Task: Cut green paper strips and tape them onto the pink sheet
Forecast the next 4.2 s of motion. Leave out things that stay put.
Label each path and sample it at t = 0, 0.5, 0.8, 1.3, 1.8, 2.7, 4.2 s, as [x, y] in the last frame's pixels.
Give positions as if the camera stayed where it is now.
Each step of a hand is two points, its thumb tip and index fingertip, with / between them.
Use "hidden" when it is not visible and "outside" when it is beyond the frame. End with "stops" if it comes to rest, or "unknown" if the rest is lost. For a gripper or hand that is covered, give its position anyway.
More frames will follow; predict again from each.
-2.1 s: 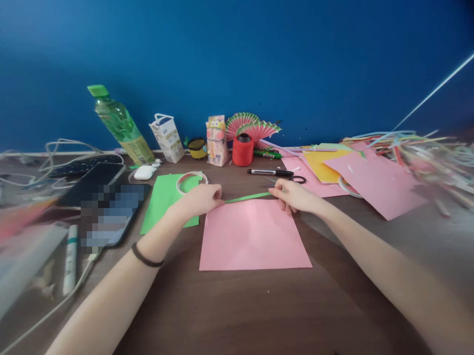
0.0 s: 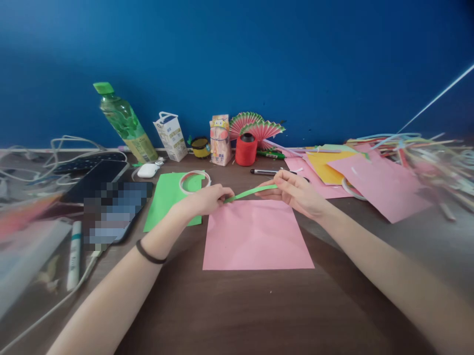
right hand: [275, 179]/[280, 186] [274, 180]/[281, 185] [267, 191]/[281, 191] [269, 197]/[283, 196] stops

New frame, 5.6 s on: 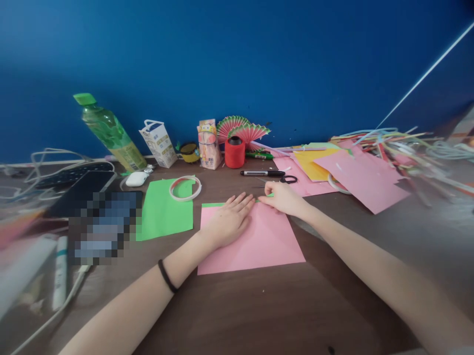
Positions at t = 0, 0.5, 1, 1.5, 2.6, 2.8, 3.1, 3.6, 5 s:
right hand: [261, 198]/[270, 196] [264, 199]/[270, 197] [265, 198]/[270, 198] [266, 199]/[271, 198] [271, 199]/[275, 200] [271, 200]/[276, 202] [273, 201]/[276, 202] [273, 201]/[276, 201] [272, 198]/[286, 199]

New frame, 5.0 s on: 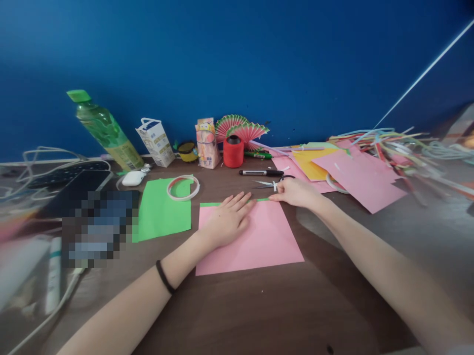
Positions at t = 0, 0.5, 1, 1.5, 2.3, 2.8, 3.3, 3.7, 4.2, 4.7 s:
yellow paper sheet: [310, 163] [310, 163] [310, 163] [310, 163] [310, 163] [310, 163] [310, 163] [306, 163] [304, 146] [313, 136]
right hand: [271, 198]/[284, 198] [262, 193]/[275, 199] [251, 202]/[249, 203] [232, 216]/[225, 201] [265, 218]/[263, 198] [264, 217]/[263, 197] [265, 216]/[262, 199] [297, 152]/[293, 152] [301, 149]/[298, 150] [295, 156]/[294, 159]

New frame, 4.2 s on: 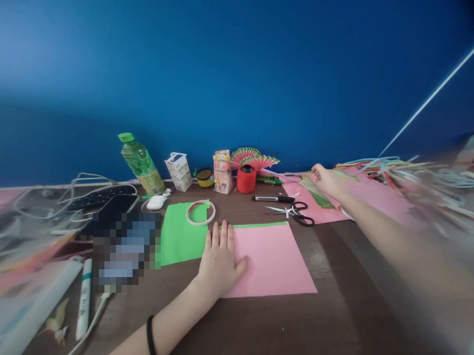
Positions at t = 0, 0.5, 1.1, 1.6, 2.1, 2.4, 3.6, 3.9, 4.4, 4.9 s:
pale green paper sheet: [320, 188] [327, 178] [320, 175] [272, 239] [233, 214] [229, 211] [210, 198] [201, 195] [204, 193] [208, 194]
black-handled scissors: [292, 212] [292, 212] [292, 212] [292, 212] [292, 212] [293, 212] [293, 209] [270, 211] [262, 218] [264, 218]
yellow paper sheet: [318, 180] [322, 194] stops
left hand: [243, 256]/[230, 228] [244, 255]/[230, 227] [240, 244]/[234, 223] [228, 226]/[237, 217] [216, 220]/[217, 215] [213, 219]/[215, 212] [201, 215]/[198, 205] [196, 215]/[192, 206] [199, 213]/[194, 203] [201, 212]/[197, 203]
right hand: [312, 176]/[310, 176] [307, 182]/[306, 185] [346, 152]/[349, 156] [270, 198]/[259, 199] [301, 202]/[287, 198] [305, 217]/[291, 207] [289, 212]/[285, 203] [264, 217]/[263, 210] [259, 228]/[255, 218] [260, 227]/[255, 219]

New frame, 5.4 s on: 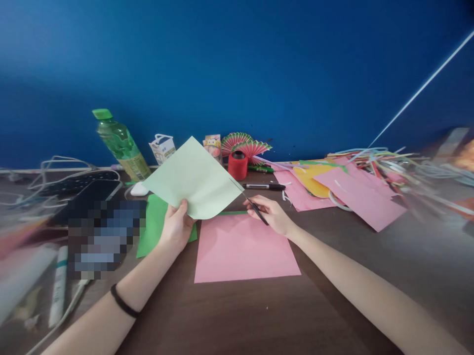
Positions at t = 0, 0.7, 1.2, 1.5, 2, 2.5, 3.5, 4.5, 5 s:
pale green paper sheet: [193, 179] [195, 179] [196, 180] [198, 182] [198, 183] [204, 186] [208, 188] stops
left hand: [187, 200]/[183, 189] [188, 199]/[184, 189] [191, 201]/[184, 189] [196, 204]/[186, 189] [196, 203]/[188, 191] [202, 205]/[194, 191] [204, 206]/[198, 193] [206, 207]/[201, 195] [206, 207]/[201, 196]

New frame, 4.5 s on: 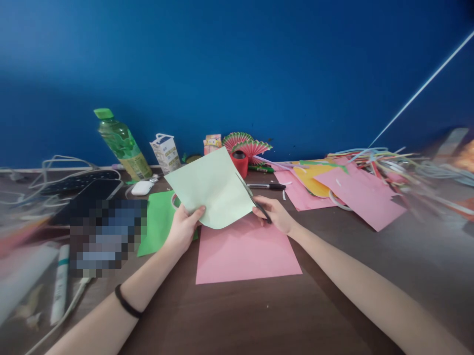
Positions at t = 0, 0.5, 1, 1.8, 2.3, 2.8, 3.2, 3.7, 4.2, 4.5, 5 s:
pale green paper sheet: [211, 188] [210, 188] [210, 187] [221, 195] [221, 196] [220, 196] [225, 199] [230, 203] [231, 203] stops
left hand: [207, 206]/[202, 194] [207, 207]/[202, 196] [207, 206]/[202, 195] [211, 210]/[208, 199] [211, 209]/[210, 198] [211, 210]/[210, 199] [213, 211]/[212, 202] [217, 214]/[216, 206] [216, 214]/[216, 206] [219, 216]/[219, 208] [221, 217]/[220, 209]
right hand: [252, 209]/[250, 210] [251, 209]/[246, 208] [251, 211]/[244, 206] [253, 205]/[243, 198] [253, 206]/[244, 200] [253, 206]/[244, 200] [255, 204]/[244, 198] [257, 202]/[245, 194] [255, 204]/[245, 194] [257, 201]/[247, 195] [257, 201]/[249, 199]

